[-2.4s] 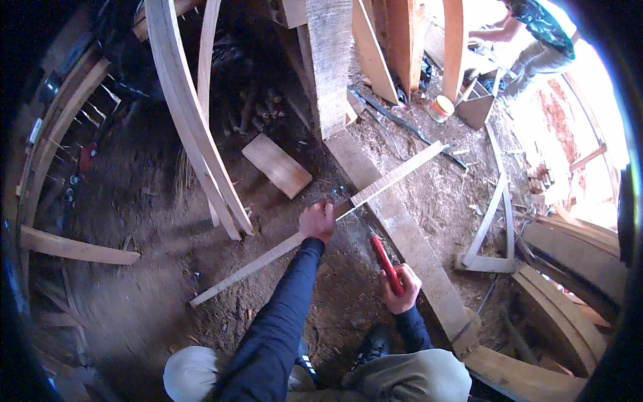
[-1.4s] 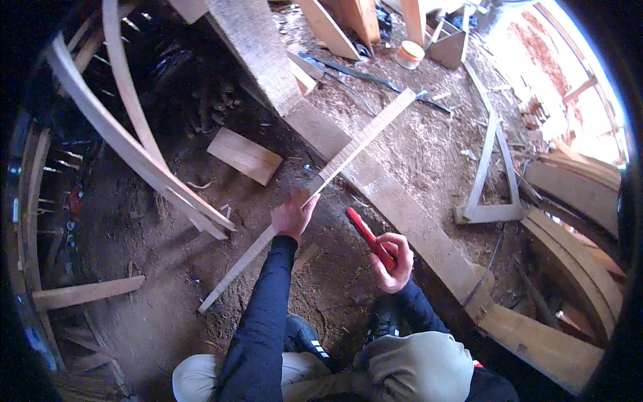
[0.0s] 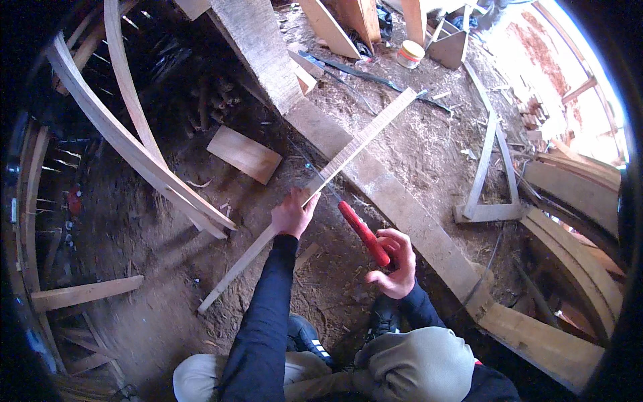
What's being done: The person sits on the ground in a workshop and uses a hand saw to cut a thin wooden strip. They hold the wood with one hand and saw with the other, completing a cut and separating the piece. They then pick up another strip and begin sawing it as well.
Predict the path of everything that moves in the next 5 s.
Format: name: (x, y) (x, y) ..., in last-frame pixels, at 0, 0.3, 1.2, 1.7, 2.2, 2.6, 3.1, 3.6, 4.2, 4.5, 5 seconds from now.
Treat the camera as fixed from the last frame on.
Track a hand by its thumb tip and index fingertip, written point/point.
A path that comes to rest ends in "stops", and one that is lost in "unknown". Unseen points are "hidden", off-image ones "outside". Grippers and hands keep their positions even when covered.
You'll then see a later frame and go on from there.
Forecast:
red-handled hand saw: (343, 206) (347, 212) (345, 218) (339, 215) (346, 209) (346, 211) (343, 213) (345, 211) (353, 221) (357, 218) (369, 226)
left hand: (319, 195)/(297, 193) (317, 196)/(297, 194) (305, 200)/(295, 201) (305, 201)/(293, 200) (304, 201)/(294, 200) (305, 200)/(296, 201) (304, 200)/(294, 201) (304, 200)/(294, 202) (303, 203)/(296, 202) (306, 202)/(300, 203) (315, 203)/(306, 204)
right hand: (369, 270)/(382, 237) (358, 257)/(370, 251) (355, 270)/(366, 263) (346, 268)/(356, 265) (358, 251)/(366, 243) (363, 247)/(368, 247) (350, 261)/(357, 246) (356, 254)/(362, 251) (371, 267)/(371, 257) (378, 261)/(375, 250) (388, 267)/(382, 254)

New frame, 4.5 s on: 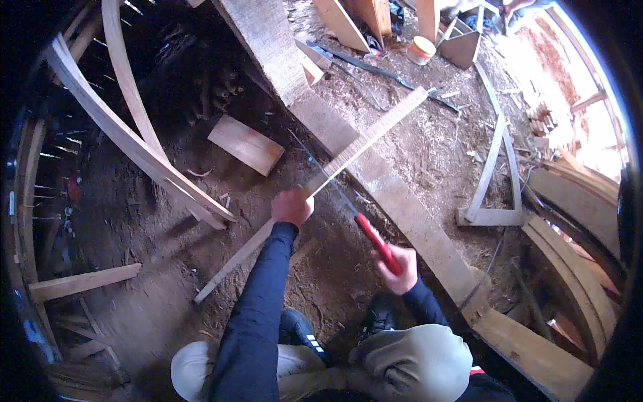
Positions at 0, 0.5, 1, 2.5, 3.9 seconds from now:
red-handled hand saw: (360, 218) (372, 227) (366, 229) (360, 213) (347, 204)
thin wooden strip with saw cuts: (311, 189) (320, 190) (316, 192) (319, 190) (321, 202)
left hand: (309, 198)/(302, 198) (317, 199)/(308, 200) (311, 201)/(304, 204) (314, 198)/(304, 200) (319, 206)/(311, 207)
right hand: (378, 263)/(376, 252) (388, 270)/(383, 257) (379, 273)/(377, 269) (375, 260)/(374, 254) (359, 249)/(360, 244)

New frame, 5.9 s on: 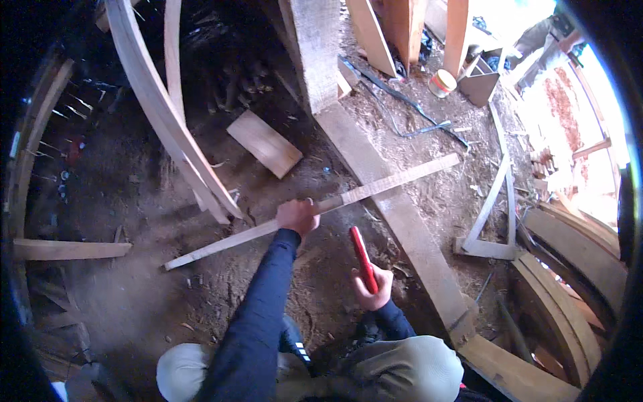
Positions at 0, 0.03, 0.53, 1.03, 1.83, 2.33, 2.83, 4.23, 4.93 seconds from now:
red-handled hand saw: (354, 230) (355, 226) (358, 228) (355, 228) (363, 249) (364, 250) (363, 231) stops
thin wooden strip with saw cuts: (320, 207) (322, 204) (321, 205) (319, 204) (320, 196) (320, 196) (319, 192) stops
left hand: (316, 212)/(307, 211) (318, 211)/(308, 210) (314, 198)/(305, 201) (312, 192)/(302, 200) (310, 190)/(301, 194) (311, 189)/(309, 201) (328, 200)/(312, 192) (316, 191)/(310, 189) (317, 192)/(311, 190)
right hand: (356, 273)/(359, 274) (357, 273)/(360, 273) (360, 275)/(362, 272) (359, 276)/(361, 268) (362, 297)/(363, 292) (366, 292)/(366, 290) (368, 283)/(369, 279) (365, 277)/(368, 276) (362, 278)/(365, 277)

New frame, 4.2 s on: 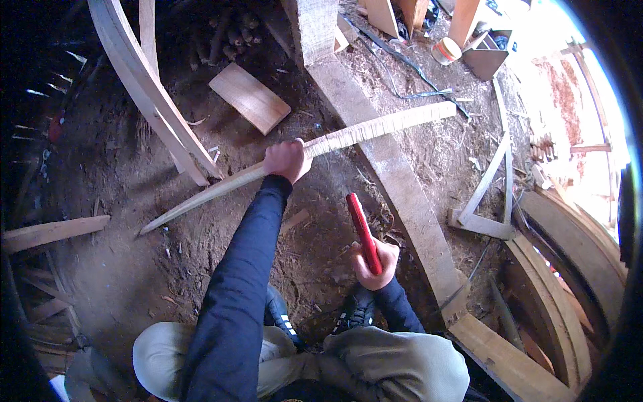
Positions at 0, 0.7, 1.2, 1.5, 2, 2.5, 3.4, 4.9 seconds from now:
red-handled hand saw: (352, 198) (350, 196) (350, 198) (350, 203) (356, 210) (339, 174) (353, 215) (341, 189)
right hand: (355, 250)/(359, 249) (353, 251)/(355, 249) (352, 259)/(354, 255) (355, 262)/(358, 256) (355, 259)/(356, 255) (349, 232)/(351, 230) (355, 253)/(353, 244) (346, 243)/(349, 237)

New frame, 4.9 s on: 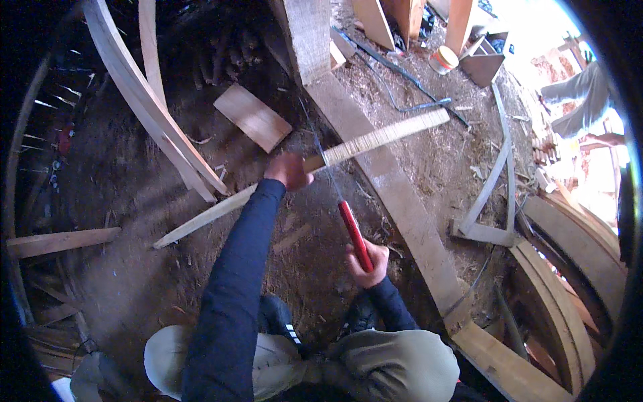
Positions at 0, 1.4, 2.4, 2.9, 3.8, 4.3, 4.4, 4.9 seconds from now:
red-handled hand saw: (343, 204) (343, 210) (351, 205) (332, 186) (338, 196) (336, 196) (356, 230) (333, 182)
thin wooden strip with saw cuts: (308, 165) (307, 165) (313, 167) (304, 169) (310, 171) (312, 179) (317, 180) (314, 168)
left hand: (308, 175)/(299, 168) (302, 178)/(293, 172) (308, 177)/(298, 170) (305, 181)/(294, 173) (309, 186)/(299, 176) (310, 189)/(303, 181) (316, 190)/(309, 183) (311, 181)/(302, 174)
right hand: (348, 255)/(351, 250) (351, 266)/(358, 262) (352, 260)/(361, 257) (346, 243)/(355, 241) (349, 255)/(353, 251) (344, 248)/(348, 241) (359, 275)/(362, 269) (343, 234)/(354, 237)

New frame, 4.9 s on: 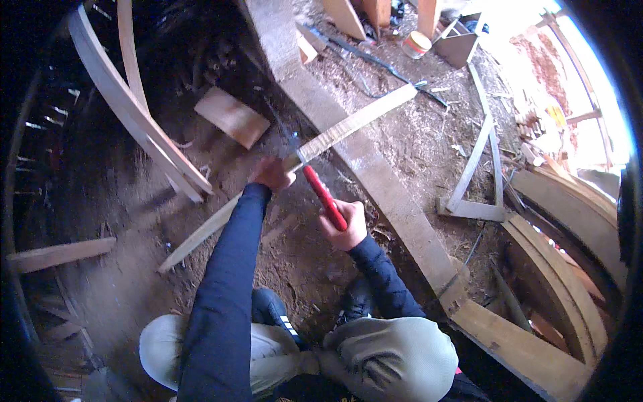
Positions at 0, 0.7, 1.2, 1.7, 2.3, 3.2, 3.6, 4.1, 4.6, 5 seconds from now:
red-handled hand saw: (307, 170) (337, 161) (426, 233) (421, 228) stops
thin wooden strip with saw cuts: (292, 162) (285, 173) (288, 167) (281, 175) (300, 181) (302, 177) (306, 196) (304, 192) (305, 199) (304, 206)
left hand: (290, 174)/(282, 169) (287, 171)/(280, 173) (295, 173)/(284, 166) (281, 184)/(271, 177) (289, 197)/(279, 192) (290, 196)/(280, 182) (294, 209)/(283, 201) (291, 212)/(286, 198) (289, 220)/(280, 212) (288, 225)/(280, 218)
right hand: (322, 219)/(333, 221) (347, 209)/(352, 203) (389, 264)/(398, 270) (369, 266)/(388, 260) (380, 121)/(390, 126) (385, 117)/(394, 117) (391, 139)/(398, 139) (395, 122)/(401, 125) (384, 144)/(394, 142) (387, 143)/(398, 145)

